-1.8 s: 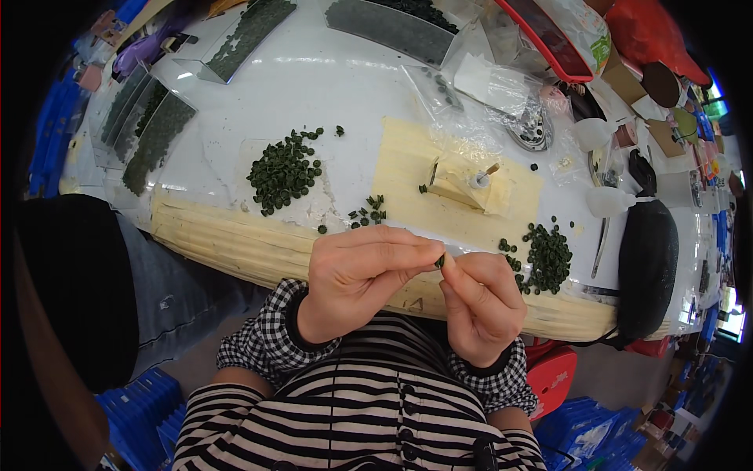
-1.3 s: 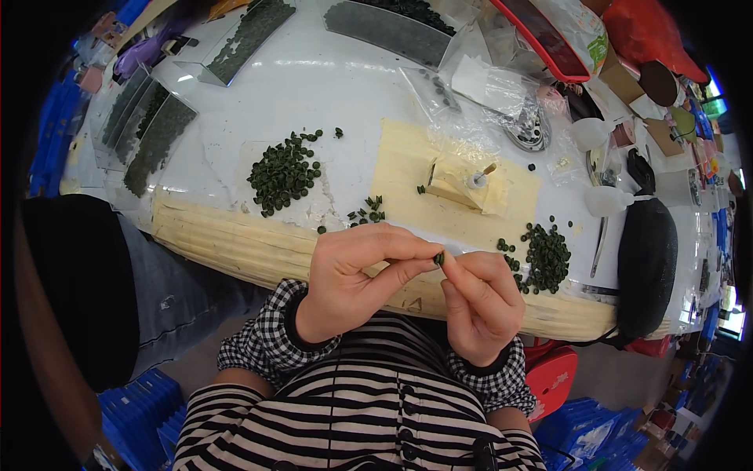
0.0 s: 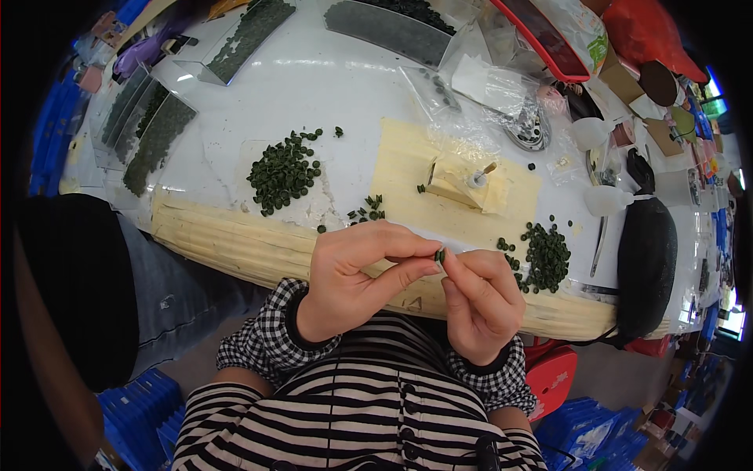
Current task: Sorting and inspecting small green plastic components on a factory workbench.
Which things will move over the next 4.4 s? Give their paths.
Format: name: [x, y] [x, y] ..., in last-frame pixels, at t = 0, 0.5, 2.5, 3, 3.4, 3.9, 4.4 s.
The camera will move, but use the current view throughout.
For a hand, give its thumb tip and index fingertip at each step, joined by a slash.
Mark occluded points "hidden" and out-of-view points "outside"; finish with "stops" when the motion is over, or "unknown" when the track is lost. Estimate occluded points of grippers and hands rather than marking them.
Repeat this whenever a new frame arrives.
small green plastic button: [439, 256] [437, 257] [438, 259] [434, 258] [428, 265] [424, 272] [432, 266]
left hand: [427, 267]/[435, 245] [423, 263]/[433, 247] [425, 267]/[432, 249] [425, 266]/[430, 246] [422, 267]/[423, 252] [419, 271]/[423, 257] [420, 274]/[433, 250]

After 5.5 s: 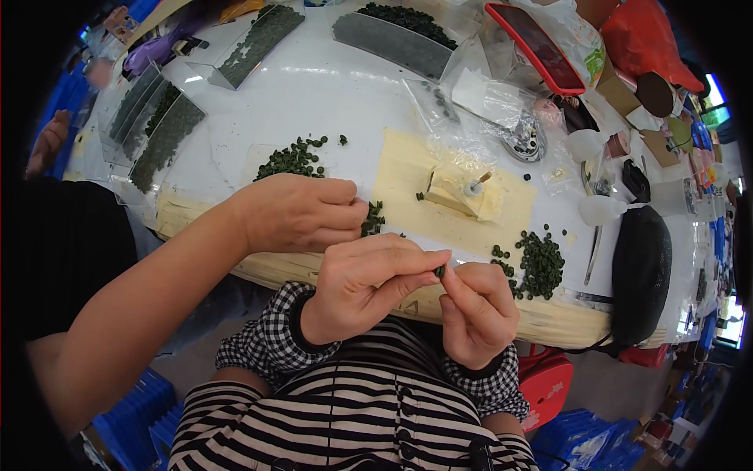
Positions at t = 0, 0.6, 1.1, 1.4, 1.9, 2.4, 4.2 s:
left hand: [430, 281]/[444, 254] [430, 282]/[439, 261] [424, 282]/[443, 263] [426, 284]/[440, 261] [428, 288]/[442, 265] [426, 292]/[436, 271] [272, 194]/[271, 182]
right hand: [435, 295]/[441, 267] [439, 291]/[448, 264] [441, 294]/[446, 267] [445, 293]/[451, 265] [445, 296]/[451, 269] [439, 298]/[441, 272] [444, 272]/[449, 254]

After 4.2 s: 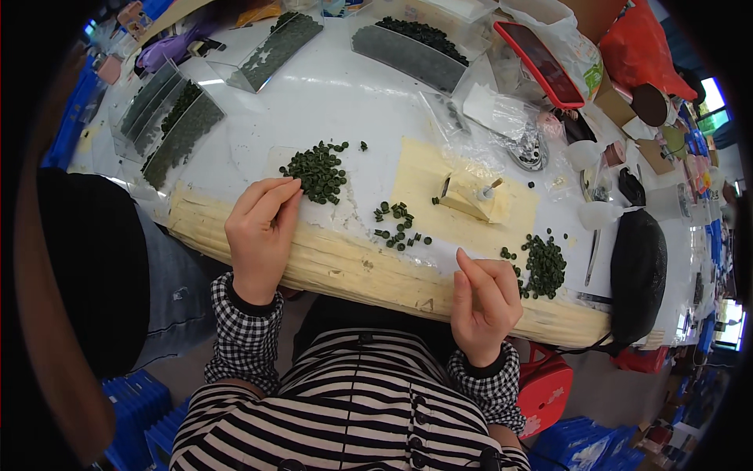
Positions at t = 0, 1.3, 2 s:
left hand: [295, 194]/[295, 182] [261, 139]/[270, 117] [409, 226]/[451, 224]

